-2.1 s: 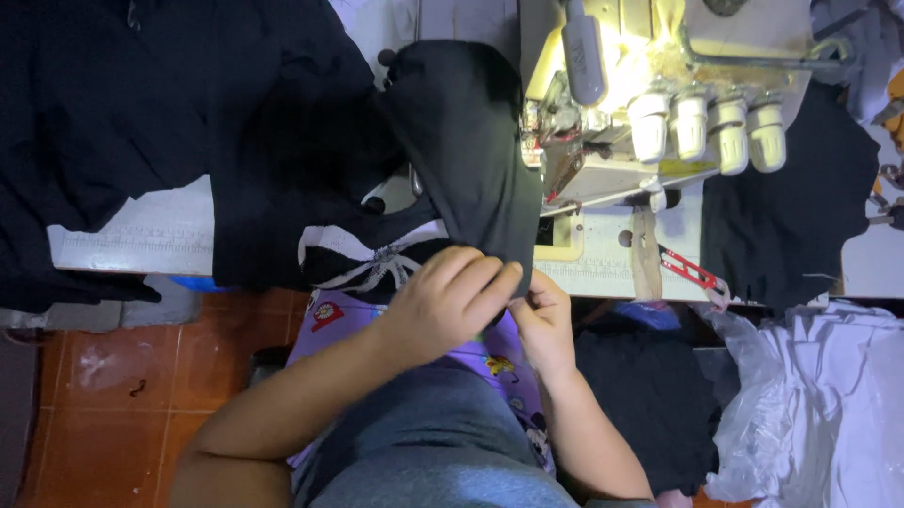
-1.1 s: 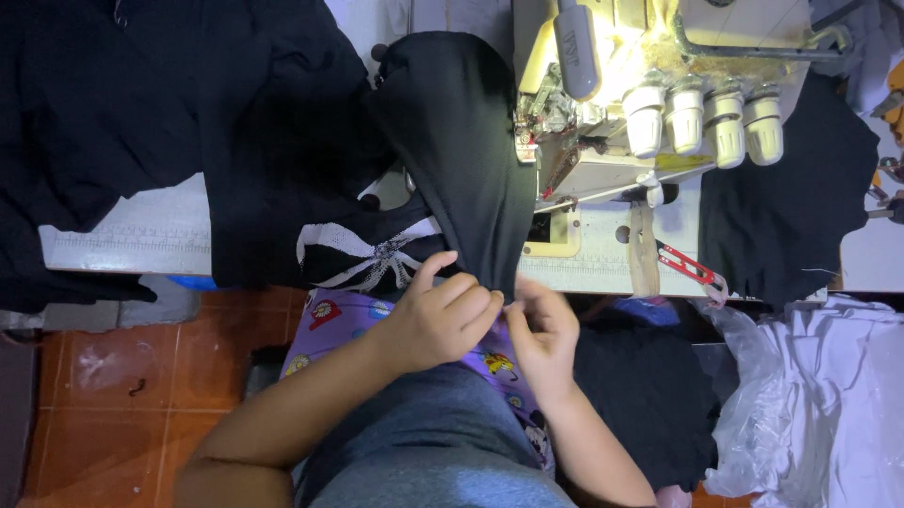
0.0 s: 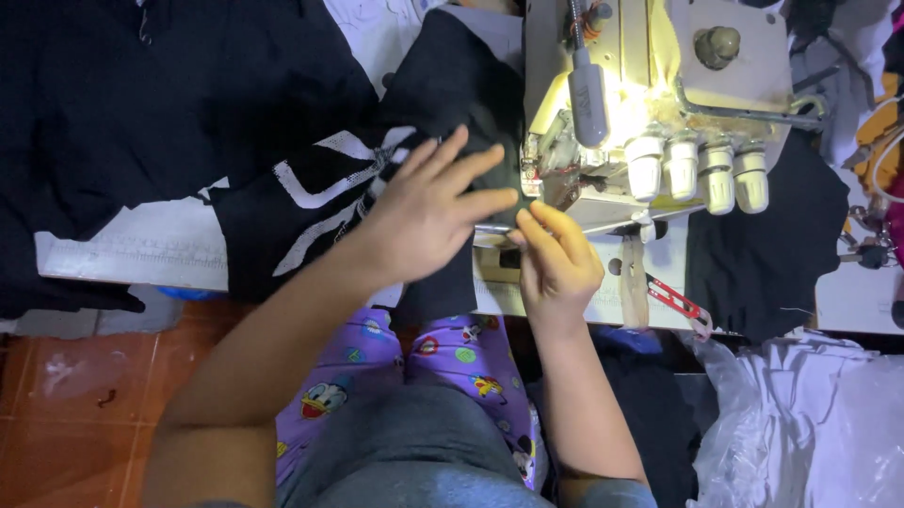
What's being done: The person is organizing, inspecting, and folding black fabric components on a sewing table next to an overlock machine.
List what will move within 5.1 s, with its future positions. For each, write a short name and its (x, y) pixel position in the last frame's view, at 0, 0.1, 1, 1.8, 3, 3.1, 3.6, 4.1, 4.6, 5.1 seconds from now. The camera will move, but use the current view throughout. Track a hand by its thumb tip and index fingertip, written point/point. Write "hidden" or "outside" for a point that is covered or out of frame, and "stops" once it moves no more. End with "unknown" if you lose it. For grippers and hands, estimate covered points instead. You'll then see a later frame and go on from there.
black T-shirt with white bow print: (360, 176) (351, 167) (374, 284) (656, 400) hidden hidden hidden hidden hidden outside
black T-shirt with white bow print: hidden hidden hidden hidden (128, 49) (99, 35) (309, 232) (246, 246) (228, 229) (435, 264)
left hand: (475, 218)/(515, 196) (475, 200)/(510, 171) (395, 315)/(399, 298) (710, 376)/(705, 318) (143, 19)/outside outside (434, 349)/(451, 338) (182, 86)/(159, 73) outside (405, 230)/(473, 117)
right hand: (521, 229)/(519, 219) (519, 229)/(527, 213) (400, 426)/(394, 418) outside (452, 382)/(440, 378) (454, 382)/(447, 372) (477, 323)/(472, 297) (393, 481)/(369, 480) (409, 416)/(377, 402) (442, 318)/(492, 279)

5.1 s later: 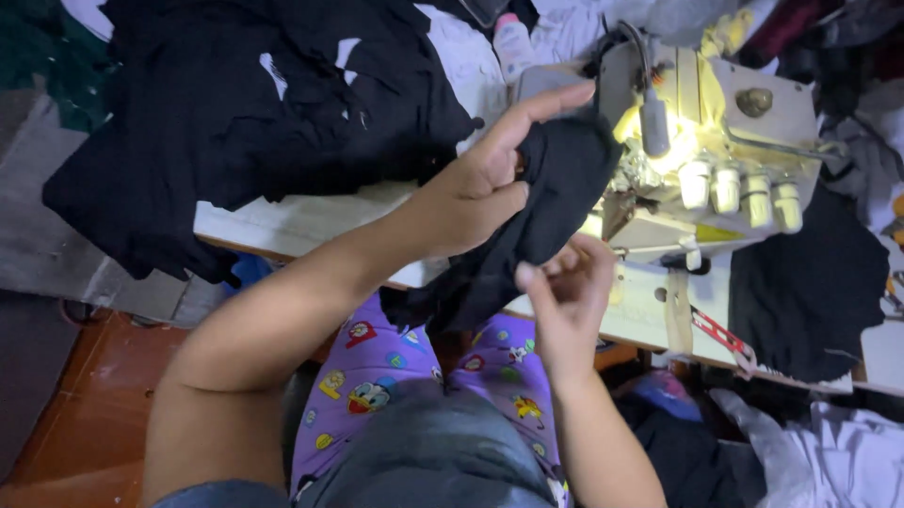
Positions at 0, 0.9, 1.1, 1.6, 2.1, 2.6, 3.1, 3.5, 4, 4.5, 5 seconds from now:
black T-shirt with white bow print: (530, 226) (532, 399) (535, 402) (571, 378) (491, 249) (517, 246) (526, 222) stops
black fabric sleeve piece: hidden hidden hidden hidden (819, 265) (819, 265) (829, 271) (730, 331) (602, 307) (531, 234) (529, 237)
left hand: (521, 187)/(588, 103) (492, 400)/(484, 403) (483, 342)/(490, 345) (401, 366)/(422, 370) (540, 127)/(554, 128) (557, 112)/(558, 99) (479, 217)/(484, 210) (671, 339)/(684, 346) (588, 353)/(602, 328) (553, 177)/(558, 136) (562, 181)/(563, 163)
right hand: (523, 279)/(568, 250) (633, 414)/(636, 413) (628, 392)/(603, 389) (796, 438)/(767, 443) (573, 374)/(576, 374) (647, 326)/(644, 327) (785, 299)/(778, 298) (689, 374)/(685, 372) (592, 384)/(604, 397) (544, 293)/(542, 282) (548, 291)/(555, 283)

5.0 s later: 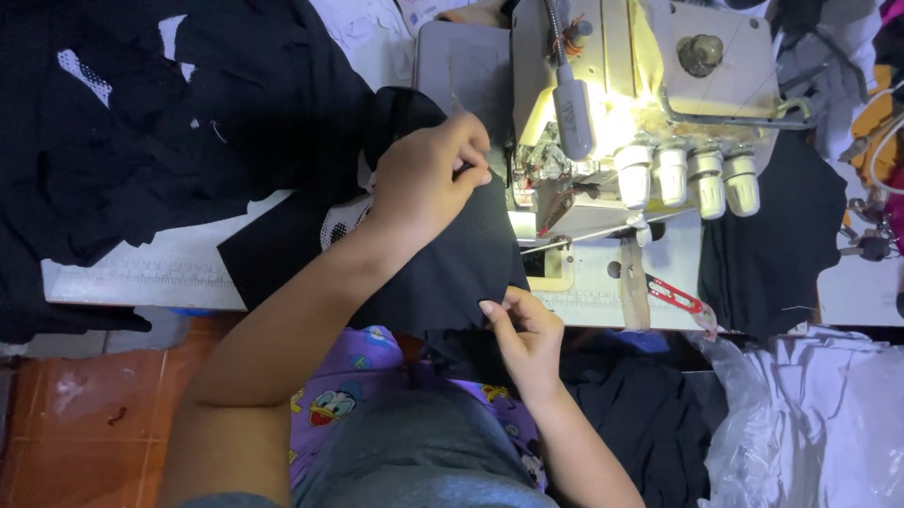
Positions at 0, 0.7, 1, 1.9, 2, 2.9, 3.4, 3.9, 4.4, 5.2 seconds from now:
black T-shirt with white bow print: (360, 254) (382, 228) (375, 231) (405, 259) (402, 244) (373, 195) (383, 205) (380, 195) (383, 203) (332, 205)
black fabric sleeve piece: (452, 254) (491, 259) (492, 270) (484, 268) (468, 268) (465, 268) (478, 238) (471, 177) (469, 197) (458, 222)
left hand: (485, 174)/(482, 154) (531, 274)/(519, 205) (518, 259)/(512, 204) (343, 261)/(363, 248) (322, 214)/(309, 179) (446, 227)/(452, 226) (499, 338)/(498, 321) (511, 250)/(518, 254) (324, 260)/(308, 237) (444, 192)/(447, 182)
right hand: (488, 301)/(494, 291) (510, 322)/(528, 353) (512, 307)/(523, 334) (526, 335)/(516, 336) (507, 343)/(499, 339) (468, 344)/(463, 317) (488, 346)/(485, 347) (503, 293)/(502, 301) (491, 339)/(492, 348) (476, 301)/(471, 292)

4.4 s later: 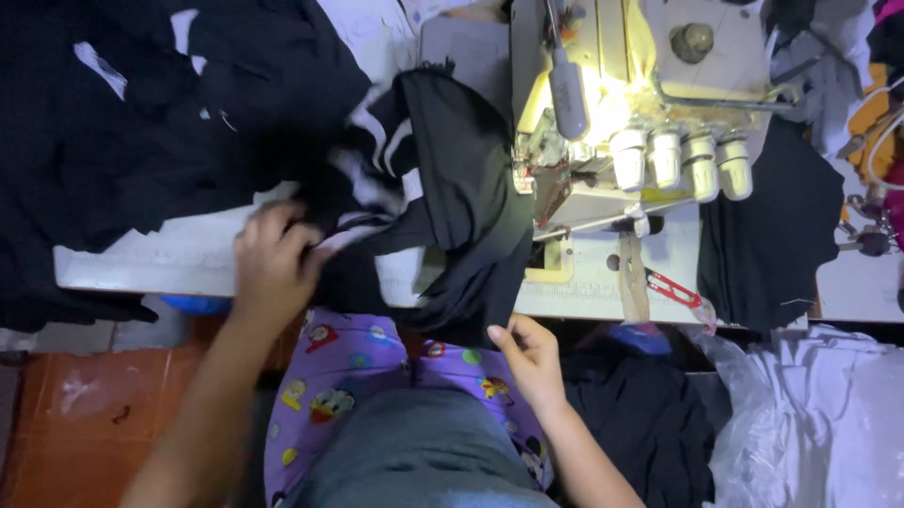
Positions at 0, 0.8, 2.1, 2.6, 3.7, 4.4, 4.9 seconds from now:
black T-shirt with white bow print: (388, 190) (338, 189) (365, 195) (373, 206) (383, 197) (383, 155) (358, 202)
black fabric sleeve piece: (473, 183) (462, 204) (470, 196) (473, 201) (472, 191) (453, 111) hidden
left hand: (330, 245)/(315, 223) (449, 174)/(452, 165) (473, 312)/(498, 312) (486, 335)/(499, 338) (320, 238)/(325, 233) (475, 208)/(504, 191) (485, 294)/(495, 270)
right hand: (495, 325)/(496, 334) (480, 286)/(475, 277) (490, 307)/(486, 302) (480, 355)/(483, 355) (505, 330)/(485, 321) (519, 215)/(523, 200) (499, 265)/(495, 234)

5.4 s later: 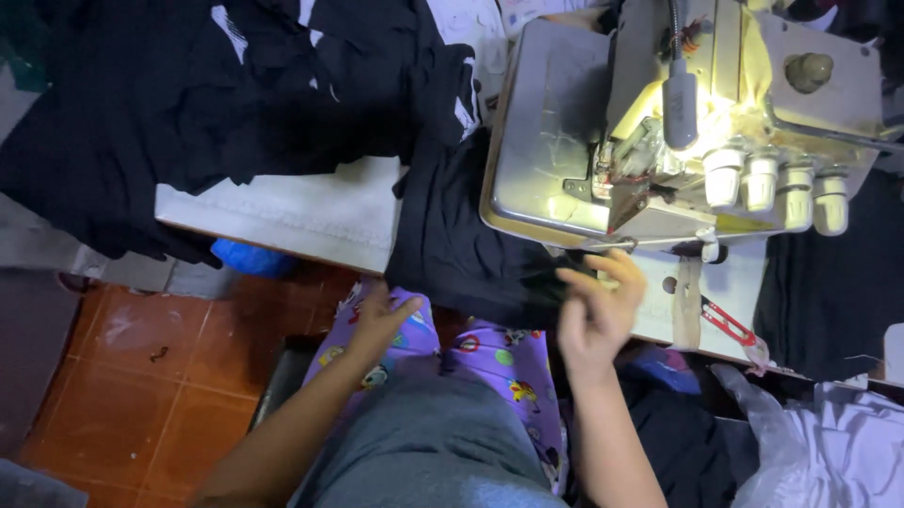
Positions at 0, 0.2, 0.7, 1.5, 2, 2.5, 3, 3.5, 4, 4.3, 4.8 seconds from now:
black T-shirt with white bow print: (452, 226) (444, 230) (532, 381) (483, 229) (494, 220) stops
black fabric sleeve piece: hidden hidden hidden (865, 259) (890, 256) (882, 256) (878, 262) (884, 260) (676, 339) (616, 354) (540, 221)
left hand: (421, 299)/(402, 274) (416, 313)/(403, 295) (271, 504)/(286, 472) (551, 56)/(549, 57) (499, 132)/(502, 122) (461, 209)/(460, 198) (561, 316)/(568, 317) (589, 333)/(595, 331) (640, 349)/(654, 333) (570, 324)/(582, 323) (550, 163)/(555, 122)
right hand: (578, 296)/(561, 275) (498, 286)/(485, 276) (712, 408)/(699, 386) (587, 351)/(590, 365) (786, 298)/(816, 286) (812, 303)/(809, 297) (828, 299)/(818, 291) (894, 319)/(894, 291) (654, 410)/(680, 404) (578, 367)/(574, 373) (537, 282)/(539, 279)

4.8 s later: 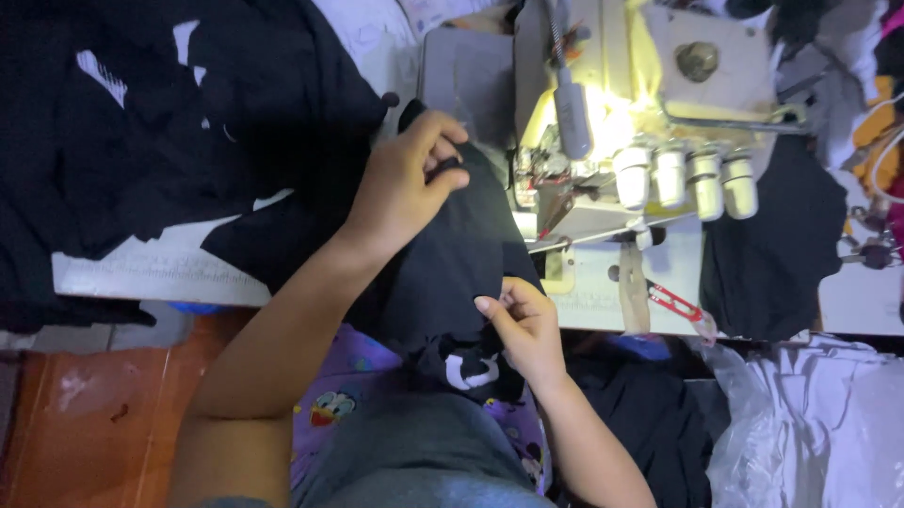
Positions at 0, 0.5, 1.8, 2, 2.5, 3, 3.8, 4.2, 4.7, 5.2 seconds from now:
black T-shirt with white bow print: (360, 268) (360, 268) (370, 237) (367, 236) (373, 237) (385, 205) (392, 208) (390, 205) (396, 216) (302, 229)
black fabric sleeve piece: (452, 254) (452, 244) (481, 273) (476, 275) (450, 265) (461, 276) (478, 228) (468, 185) (466, 208) (451, 218)
left hand: (466, 181)/(461, 141) (480, 173)/(477, 143) (507, 247)/(509, 190) (495, 233)/(497, 181) (234, 105)/(225, 82) (437, 277)/(446, 272) (492, 305)/(504, 297) (506, 253)/(504, 276) (329, 261)/(308, 247) (432, 275)/(430, 237)
right hand: (477, 300)/(478, 296) (484, 304)/(482, 299) (505, 325)/(514, 349) (504, 339)/(500, 350) (453, 350)/(451, 334) (456, 371)/(470, 329) (508, 322)/(500, 322) (508, 315)/(501, 314) (488, 363)/(483, 365) (490, 318)/(490, 315)

